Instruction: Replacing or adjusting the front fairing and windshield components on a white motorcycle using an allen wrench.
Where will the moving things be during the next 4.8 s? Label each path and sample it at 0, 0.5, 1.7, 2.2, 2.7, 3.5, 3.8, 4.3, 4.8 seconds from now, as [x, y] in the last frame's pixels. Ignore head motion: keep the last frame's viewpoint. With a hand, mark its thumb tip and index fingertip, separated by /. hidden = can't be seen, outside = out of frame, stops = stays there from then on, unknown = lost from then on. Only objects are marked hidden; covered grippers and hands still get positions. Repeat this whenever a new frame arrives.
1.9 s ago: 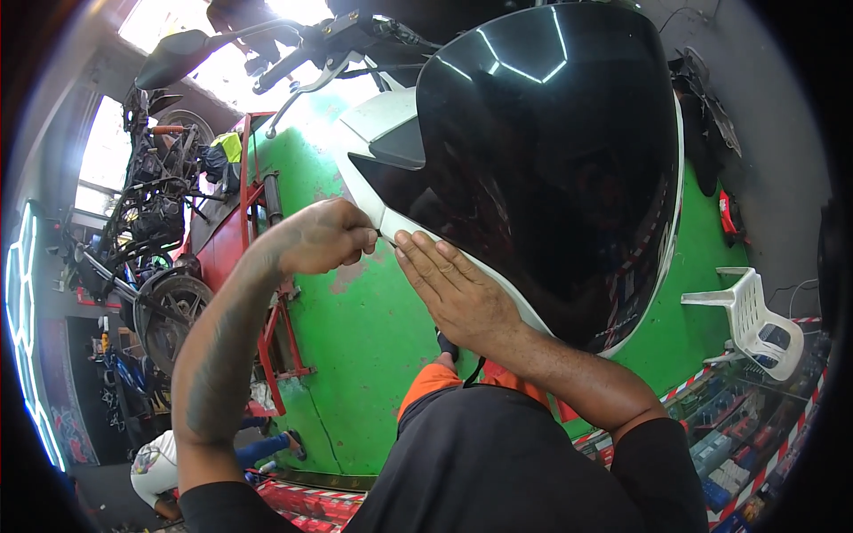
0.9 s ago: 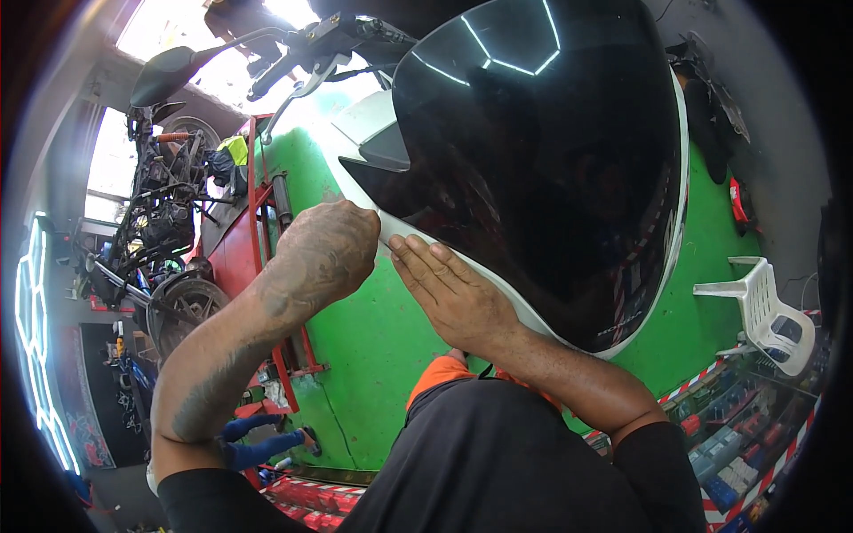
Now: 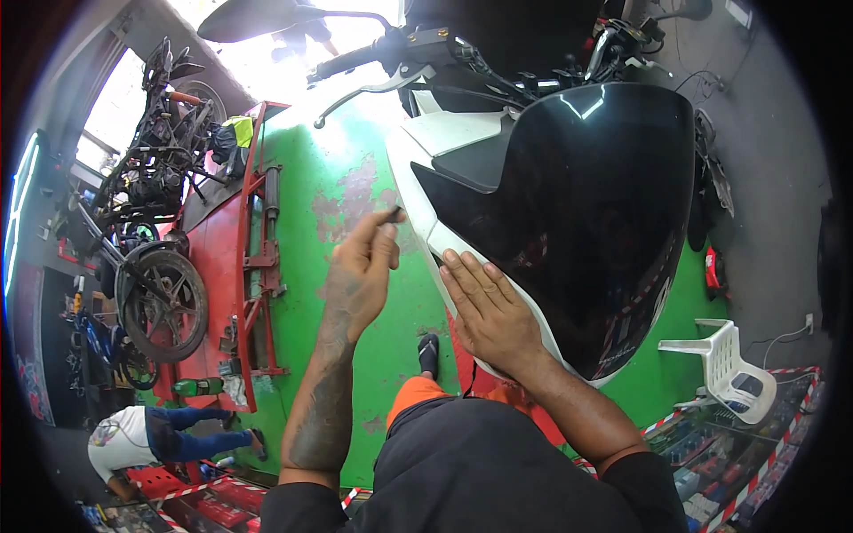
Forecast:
black pry tool with bent ends: [393, 217] [428, 223] [421, 231] [410, 233] [415, 234] [379, 299] [362, 312] [402, 316] [392, 303]
left hand: [390, 229]/[396, 234] [420, 246]/[409, 253] [410, 249]/[401, 255] [410, 242]/[395, 244] [412, 244]/[392, 243] [365, 273]/[375, 276] [374, 331]/[378, 315] [421, 307]/[424, 280] [426, 288]/[420, 259]
right hand: [464, 312]/[448, 269] [462, 312]/[447, 267] [457, 314]/[445, 274] [453, 317]/[443, 278] [452, 317]/[443, 281] [461, 320]/[445, 287] [437, 348]/[422, 312] [448, 285]/[458, 203] [476, 286]/[486, 167]

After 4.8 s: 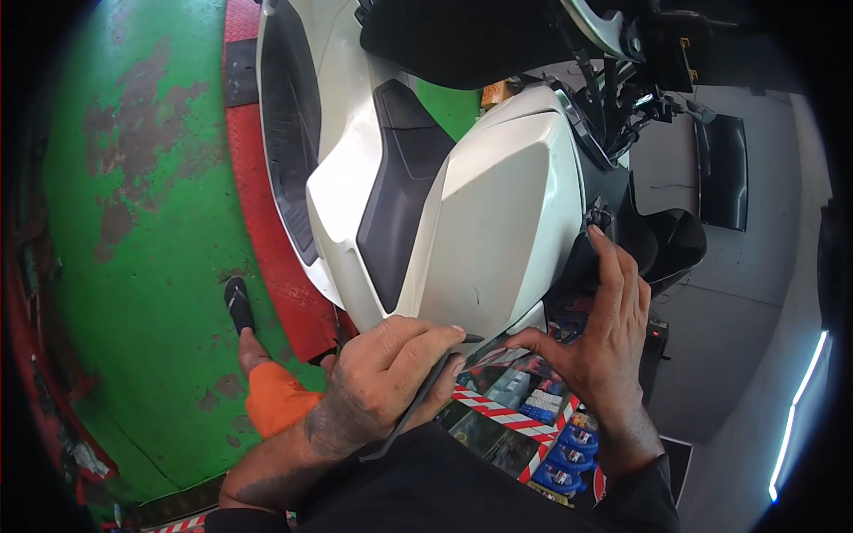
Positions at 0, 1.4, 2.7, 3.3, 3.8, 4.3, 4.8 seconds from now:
black pry tool with bent ends: [417, 400] [462, 402] [469, 360] [420, 332] [422, 325] [400, 341] [399, 351]
left hand: [451, 360]/[458, 331] [484, 349]/[487, 331] [484, 320]/[452, 303] [456, 316]/[413, 307] [455, 312]/[408, 336] [439, 291]/[418, 328] [439, 308]/[397, 346]
right hand: [512, 345]/[594, 231] [511, 335]/[602, 223] [484, 312]/[499, 291] [489, 315]/[510, 280] [482, 308]/[505, 270] [478, 315]/[494, 274] [456, 325]/[472, 283]

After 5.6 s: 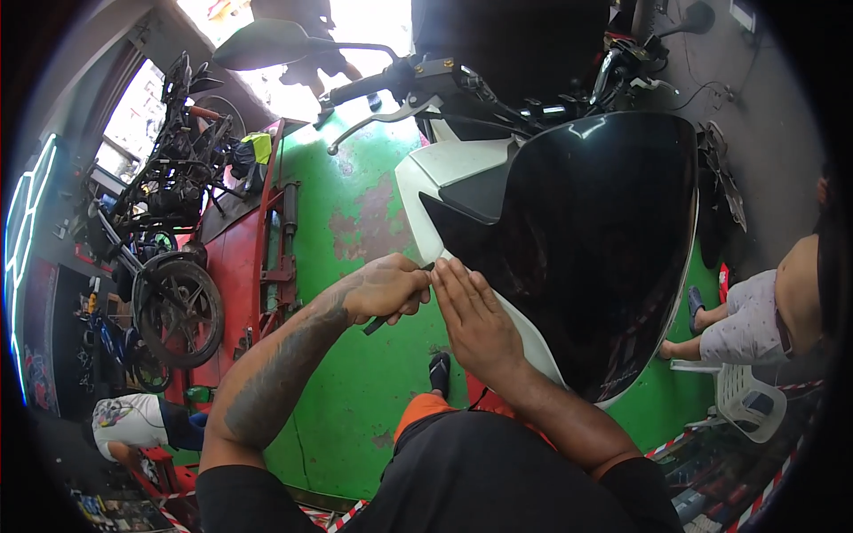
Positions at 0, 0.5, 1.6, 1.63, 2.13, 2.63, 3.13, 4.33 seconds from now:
black pry tool with bent ends: [396, 300] [420, 272] [426, 265] [405, 301] [424, 248] [399, 287] [395, 286] [477, 385]
left hand: [425, 276]/[415, 304] [424, 279]/[404, 294] [428, 271]/[409, 285] [427, 269]/[409, 285] [427, 252]/[406, 267] [428, 258]/[398, 268] [421, 256]/[395, 266] [481, 382]/[514, 347]
right hand: [449, 310]/[440, 267] [447, 320]/[439, 278] [452, 320]/[442, 276] [453, 320]/[442, 276] [449, 325]/[442, 279] [444, 331]/[438, 286] [442, 326]/[439, 296] [455, 373]/[444, 346]

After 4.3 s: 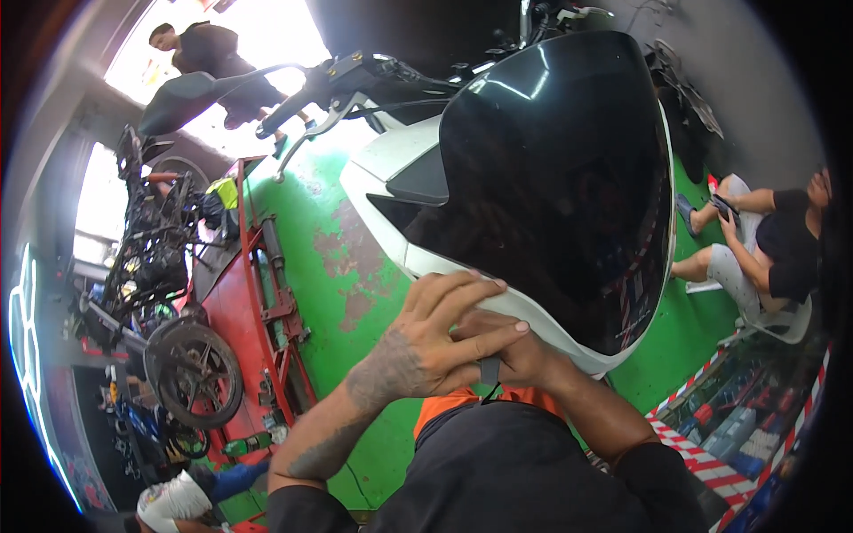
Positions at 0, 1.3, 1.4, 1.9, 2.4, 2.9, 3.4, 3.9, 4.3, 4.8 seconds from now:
black pry tool with bent ends: [489, 370] [606, 364] [606, 364] [605, 366] [603, 373] [647, 336] [642, 333] [644, 341] [652, 348] [657, 355]
left hand: [489, 369]/[513, 324] [429, 370]/[481, 378] [396, 359]/[449, 366] [434, 387]/[486, 398] [450, 329]/[496, 343] [442, 341]/[490, 340] [426, 360]/[485, 364] [351, 353]/[418, 361] [440, 386]/[496, 396] [444, 370]/[503, 383]
right hand: [464, 365]/[444, 341] [590, 352]/[635, 348] [590, 355]/[634, 351] [590, 353]/[634, 350] [599, 352]/[629, 350] [647, 335]/[646, 327] [644, 332]/[645, 327] [643, 338]/[645, 333] [647, 338]/[646, 332] [654, 341]/[647, 336]

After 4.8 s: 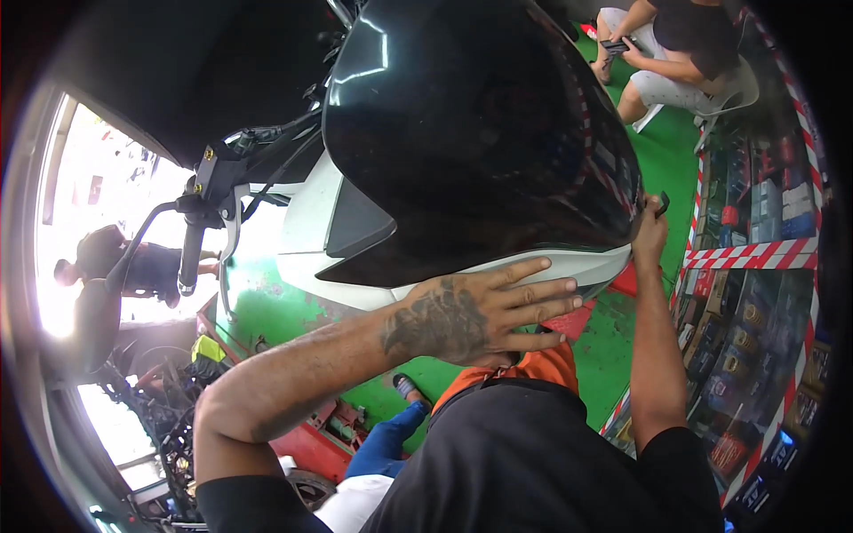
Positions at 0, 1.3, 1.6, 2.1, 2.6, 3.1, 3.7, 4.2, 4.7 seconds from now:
black pry tool with bent ends: [661, 204] [653, 202] [646, 202] [637, 202] [630, 201] [644, 207] [645, 192] stops
left hand: [496, 372]/[556, 344] [476, 387]/[531, 357] [499, 364]/[552, 346] [552, 349]/[597, 331] [517, 371]/[566, 348] [515, 402]/[560, 367] [498, 419]/[542, 377] [537, 362]/[587, 339] [544, 354]/[594, 333]
right hand: [650, 195]/[640, 195] [648, 192]/[638, 189] [645, 194]/[636, 187] [636, 197]/[632, 189] [632, 196]/[629, 186] [645, 198]/[637, 189] [636, 187]/[631, 183] stops

